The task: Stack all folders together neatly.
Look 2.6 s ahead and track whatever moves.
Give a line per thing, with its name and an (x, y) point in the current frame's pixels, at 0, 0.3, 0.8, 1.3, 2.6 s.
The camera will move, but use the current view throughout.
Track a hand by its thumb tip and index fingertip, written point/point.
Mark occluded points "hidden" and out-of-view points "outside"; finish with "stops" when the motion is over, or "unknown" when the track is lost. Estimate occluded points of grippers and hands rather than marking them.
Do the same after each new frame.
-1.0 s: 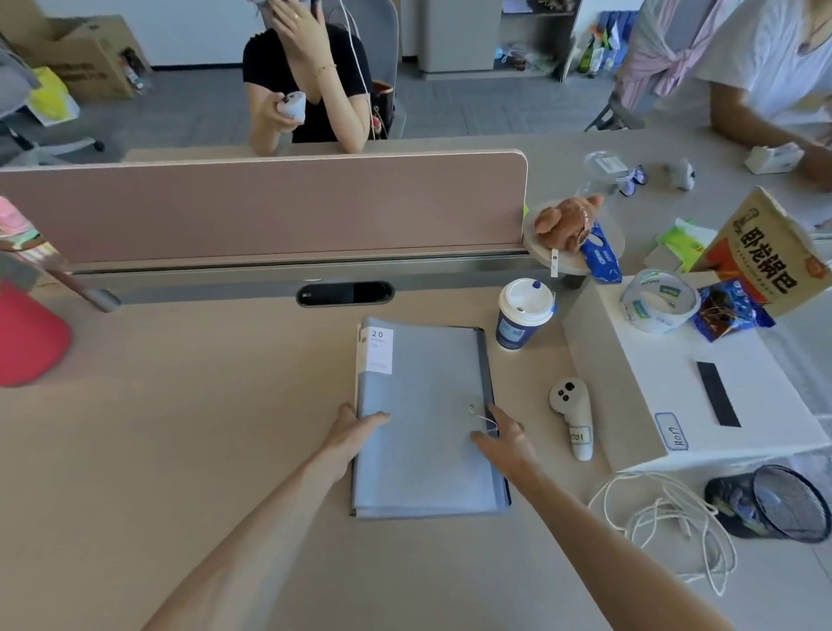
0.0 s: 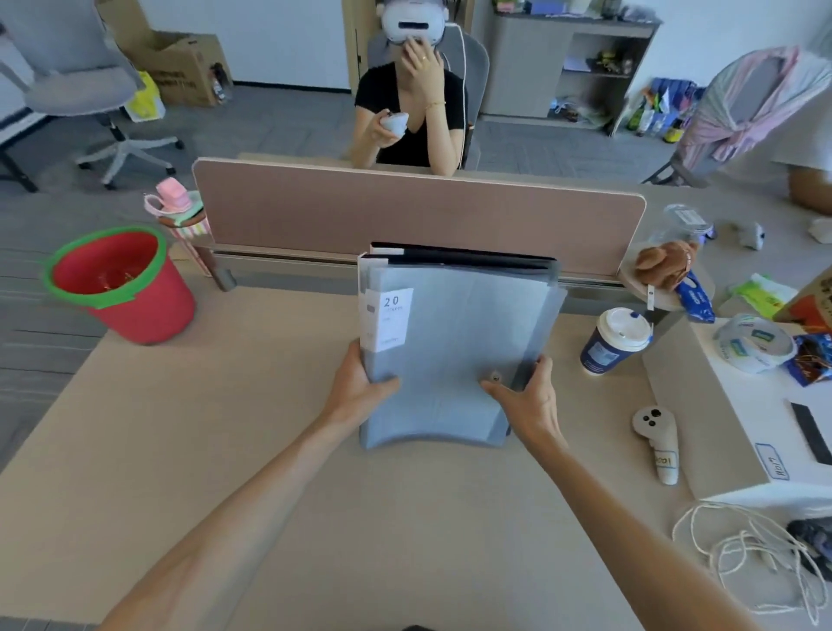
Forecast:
stack of gray and black folders: (455, 349) (446, 365) (451, 361) (477, 415) (537, 394)
left hand: (399, 381)/(380, 348) (396, 401)/(381, 350) (394, 391)/(384, 353) (444, 409)/(425, 396) (518, 376)/(489, 365)
right hand: (486, 381)/(520, 361) (472, 401)/(506, 383) (475, 399)/(501, 392) (520, 440)/(538, 421) (580, 405)/(589, 400)

